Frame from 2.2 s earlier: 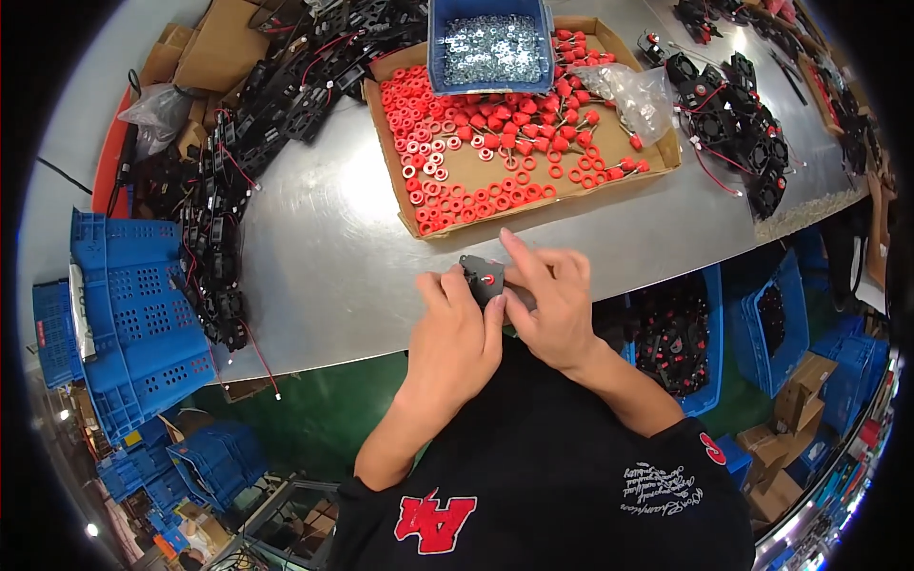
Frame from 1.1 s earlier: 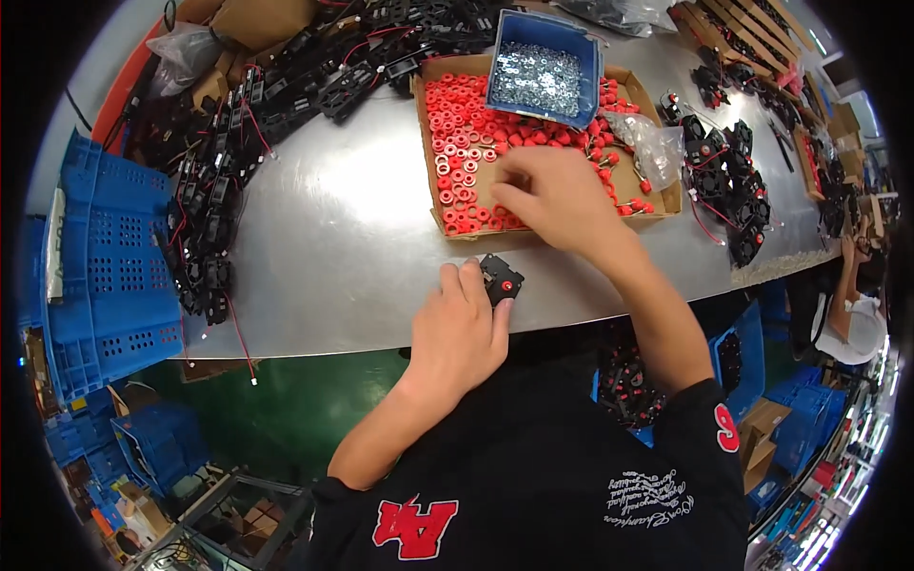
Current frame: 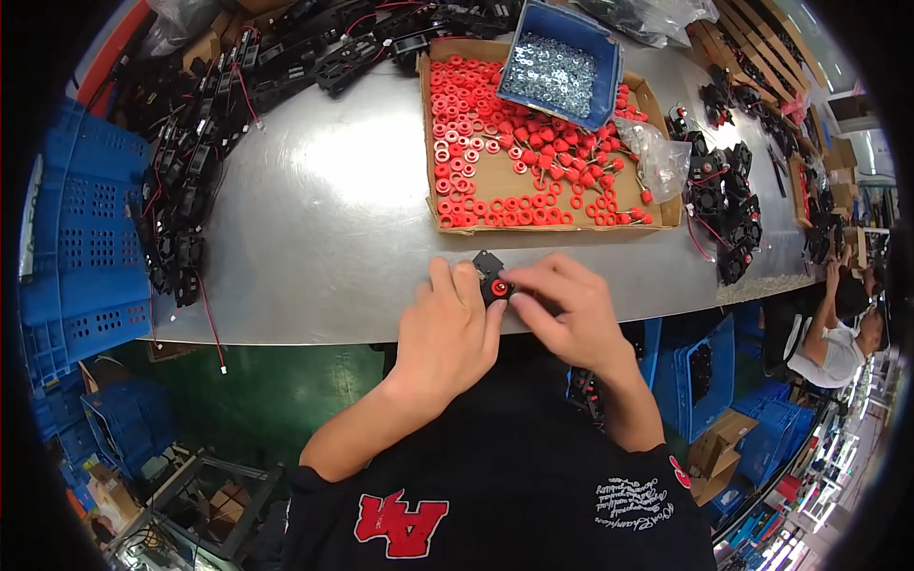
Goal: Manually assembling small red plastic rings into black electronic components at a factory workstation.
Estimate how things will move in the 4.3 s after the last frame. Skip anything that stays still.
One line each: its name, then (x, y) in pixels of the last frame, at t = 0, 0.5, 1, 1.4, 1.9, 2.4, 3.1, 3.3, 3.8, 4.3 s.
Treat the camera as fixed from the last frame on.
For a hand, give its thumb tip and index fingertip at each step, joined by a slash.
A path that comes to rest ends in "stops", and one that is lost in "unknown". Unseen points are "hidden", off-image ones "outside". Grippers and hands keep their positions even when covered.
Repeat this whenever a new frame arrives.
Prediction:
right hand: (523, 293)/(513, 273) (512, 296)/(507, 275) (521, 289)/(517, 270) (619, 83)/(623, 80) (654, 165)/(654, 158) (668, 173)/(669, 161) (505, 284)/(504, 279) (511, 271)/(512, 268) (573, 82)/(569, 83) (568, 74)/(570, 73)

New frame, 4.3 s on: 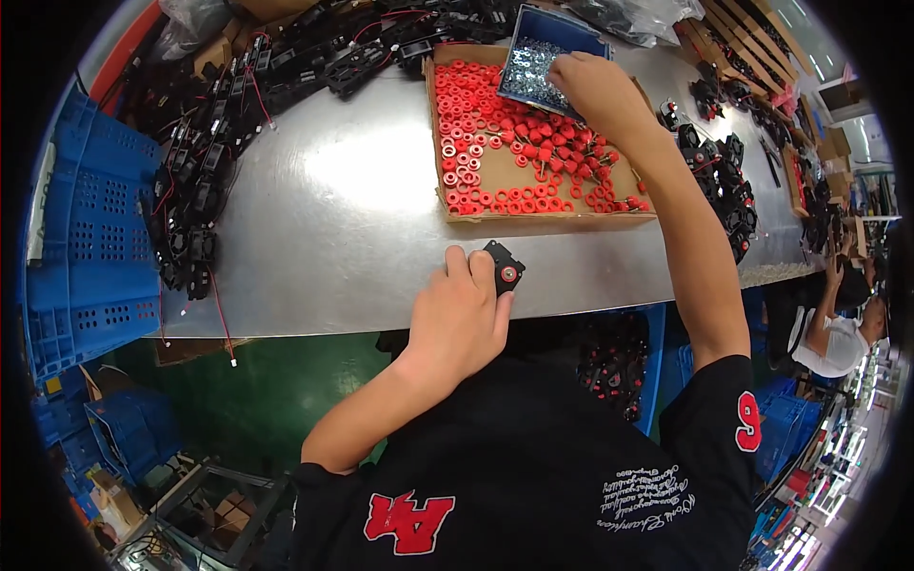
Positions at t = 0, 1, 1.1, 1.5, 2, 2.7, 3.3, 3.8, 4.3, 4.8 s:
right hand: (561, 74)/(564, 74) (521, 280)/(515, 271) (522, 279)/(514, 269) (518, 269)/(519, 272) (519, 278)/(518, 265) (516, 261)/(516, 263) (522, 280)/(514, 269) (533, 285)/(516, 268) (527, 276)/(519, 260) (531, 283)/(511, 264)

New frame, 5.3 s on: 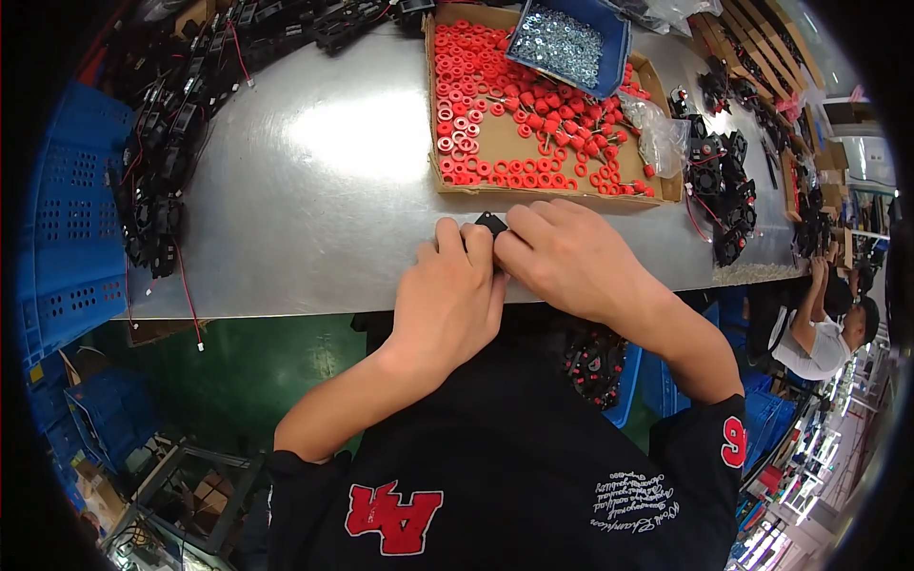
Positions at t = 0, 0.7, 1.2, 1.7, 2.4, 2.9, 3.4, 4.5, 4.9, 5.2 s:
black fan bracket assembly: (491, 234) (495, 239) (497, 240) (481, 267) (528, 295) (568, 306) (546, 310) hidden hidden hidden
black fan bracket assembly: hidden hidden hidden hidden hidden hidden hidden hidden (151, 100) (297, 140)
small metal nut: hidden hidden (507, 249) (477, 241) (523, 267) hidden hidden hidden hidden hidden
left hand: (500, 276)/(473, 245) (498, 279)/(473, 245) (498, 275)/(474, 247) (520, 300)/(478, 237) (546, 337)/(531, 264) (574, 345)/(571, 271) (566, 344)/(552, 273) (226, 121)/(202, 118) (163, 106)/(155, 114) (303, 182)/(293, 150)
right hand: (519, 262)/(528, 253) (518, 266)/(538, 258) (522, 263)/(540, 260) (532, 280)/(533, 232) (570, 294)/(572, 266) (602, 306)/(607, 283) (582, 323)/(596, 276) (633, 238)/(633, 229) (623, 234)/(623, 225) (544, 264)/(541, 243)

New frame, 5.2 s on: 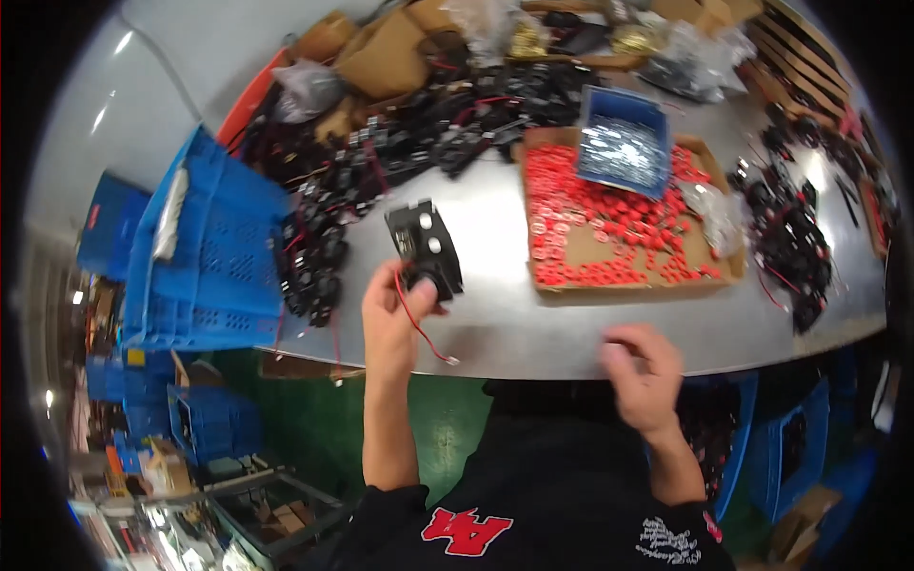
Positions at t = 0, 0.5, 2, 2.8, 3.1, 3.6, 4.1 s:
black fan bracket assembly: (424, 251) (566, 330) (542, 356) (503, 358) (526, 343) (492, 332) (496, 334)
red knob with screw: hidden hidden (567, 340) (528, 344) (548, 326) (503, 312) (511, 315)
left hand: (429, 280)/(422, 257) (547, 361)/(551, 319) (569, 346)/(570, 337) (524, 348)/(526, 334) (544, 335)/(543, 321) (489, 317)/(502, 307) (498, 322)/(511, 309)
right hand: (613, 345)/(612, 328) (571, 370)/(574, 342) (591, 347)/(589, 329) (592, 276)/(596, 268) (598, 315)/(601, 309) (581, 394)/(587, 370) (543, 378)/(543, 355)

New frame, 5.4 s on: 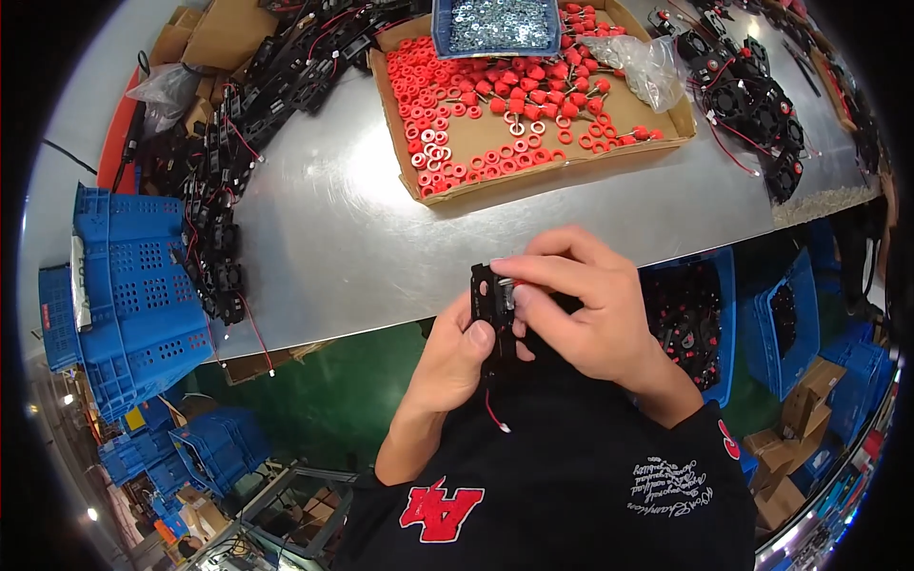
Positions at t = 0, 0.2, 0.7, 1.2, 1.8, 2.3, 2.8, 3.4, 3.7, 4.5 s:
black fan bracket assembly: (493, 314) (500, 313) (492, 285) (498, 252) (499, 251) (504, 245) (507, 245) (508, 243) (510, 243) (503, 247)
red knob with screw: (508, 286) (526, 293) (518, 274) hidden hidden hidden hidden hidden hidden hidden
small red plastic sleeve: hidden (512, 292) (503, 272) (503, 249) (507, 251) (510, 246) (512, 246) hidden hidden hidden
left hand: (494, 329)/(523, 278) (507, 317)/(516, 268) (498, 305)/(483, 254) (514, 281)/(474, 236) (511, 277)/(478, 239) (513, 272)/(481, 234) (516, 273)/(484, 237) (522, 276)/(490, 242) (521, 275)/(488, 239) (517, 271)/(475, 256)
right hand: (534, 294)/(512, 261) (528, 301)/(523, 273) (529, 291)/(521, 253) (526, 259)/(531, 190) (634, 124)/(637, 114) (615, 140)/(626, 137) (589, 141)/(607, 136) (524, 241)/(522, 232) (542, 233)/(530, 214) (663, 115)/(659, 105)

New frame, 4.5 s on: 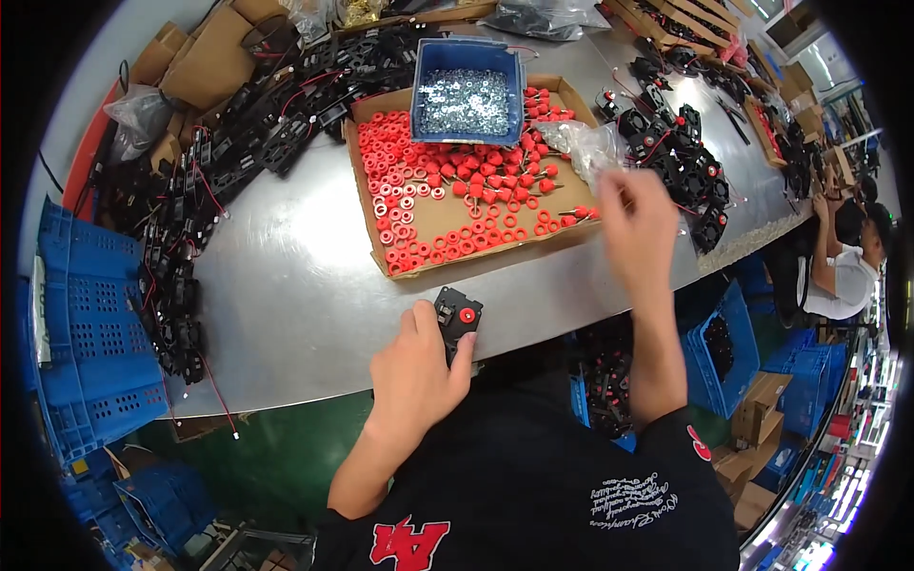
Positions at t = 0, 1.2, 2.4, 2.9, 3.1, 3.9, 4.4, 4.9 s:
right hand: (600, 194)/(597, 185) (592, 194)/(588, 188) (494, 122)/(497, 121) (482, 99)/(483, 90) (500, 196)/(491, 190) (477, 308)/(475, 306) (494, 330)/(473, 309) (498, 326)/(479, 312)

